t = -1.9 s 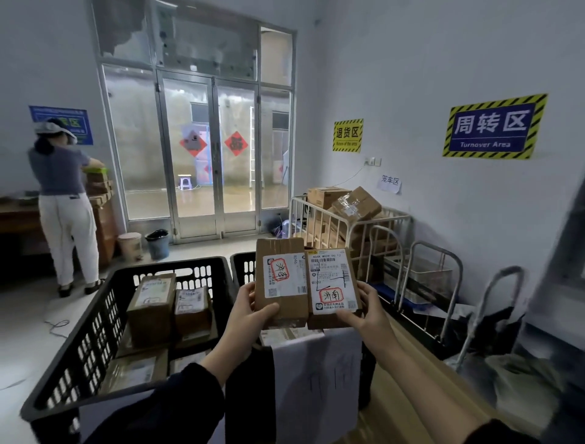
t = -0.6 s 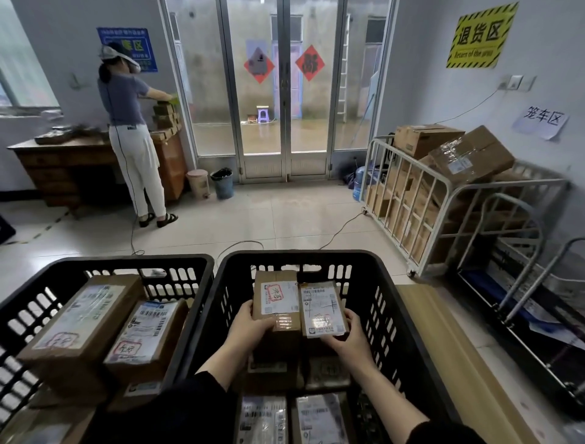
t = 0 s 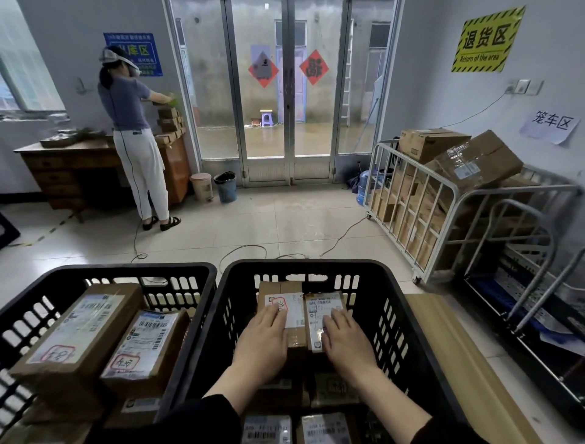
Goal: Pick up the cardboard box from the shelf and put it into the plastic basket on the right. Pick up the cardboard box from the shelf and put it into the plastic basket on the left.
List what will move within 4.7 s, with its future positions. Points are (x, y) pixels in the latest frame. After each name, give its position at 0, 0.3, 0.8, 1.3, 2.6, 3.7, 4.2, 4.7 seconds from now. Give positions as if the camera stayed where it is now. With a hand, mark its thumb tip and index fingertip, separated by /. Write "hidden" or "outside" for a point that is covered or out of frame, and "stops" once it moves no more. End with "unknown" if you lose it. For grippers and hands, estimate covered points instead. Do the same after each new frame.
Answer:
small cardboard box with full-face label: (325, 320) (325, 321) (329, 334) (329, 334) hidden hidden hidden hidden
left hand: (288, 323)/(285, 298) (287, 323)/(284, 299) (307, 373)/(302, 336) outside unknown
right hand: (321, 326)/(320, 313) (321, 325)/(322, 317) (354, 379)/(358, 336) outside unknown

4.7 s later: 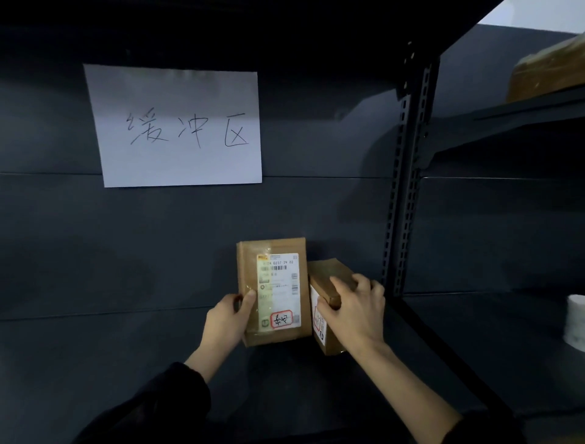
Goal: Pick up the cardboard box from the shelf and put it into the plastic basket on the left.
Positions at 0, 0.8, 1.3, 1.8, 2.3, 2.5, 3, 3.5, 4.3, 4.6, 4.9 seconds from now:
larger cardboard box with yellow-taped label: (274, 291) (270, 284) (264, 309) (261, 321) (265, 320) (270, 319) (272, 318) (271, 316) (264, 306) (240, 313) (188, 327)
smaller cardboard box with yellow-logo label: (335, 305) (332, 306) (332, 306) (332, 306) (329, 308) (331, 308) (338, 306) (334, 311) (347, 314) (328, 319) (282, 328)
left hand: (251, 289)/(246, 301) (244, 283)/(244, 292) (234, 285)/(235, 279) (235, 298)/(238, 308) (244, 296)/(246, 301) (250, 294)/(250, 298) (251, 295)/(249, 297) (254, 297)/(253, 294) (242, 333)/(237, 302) (218, 342)/(208, 313) (153, 361)/(142, 331)
right hand: (320, 298)/(333, 275) (284, 285)/(302, 284) (273, 285)/(285, 287) (275, 293)/(284, 299) (326, 284)/(347, 273) (308, 293)/(335, 276) (359, 285)/(351, 300) (354, 306)/(348, 308) (351, 335)/(363, 307) (334, 336)/(347, 304) (290, 341)/(304, 307)

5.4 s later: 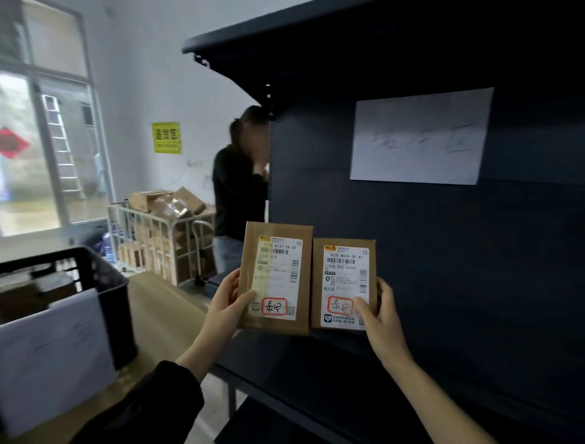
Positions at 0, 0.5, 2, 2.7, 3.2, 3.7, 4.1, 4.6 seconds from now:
larger cardboard box with yellow-taped label: (276, 277) (41, 320) outside outside outside outside outside outside
smaller cardboard box with yellow-logo label: (345, 284) (143, 307) outside outside outside outside outside outside
left hand: (255, 292)/(249, 270) (4, 347)/(3, 318) outside outside outside outside outside outside
right hand: (353, 297)/(368, 276) (153, 318)/(165, 295) outside outside outside outside outside outside

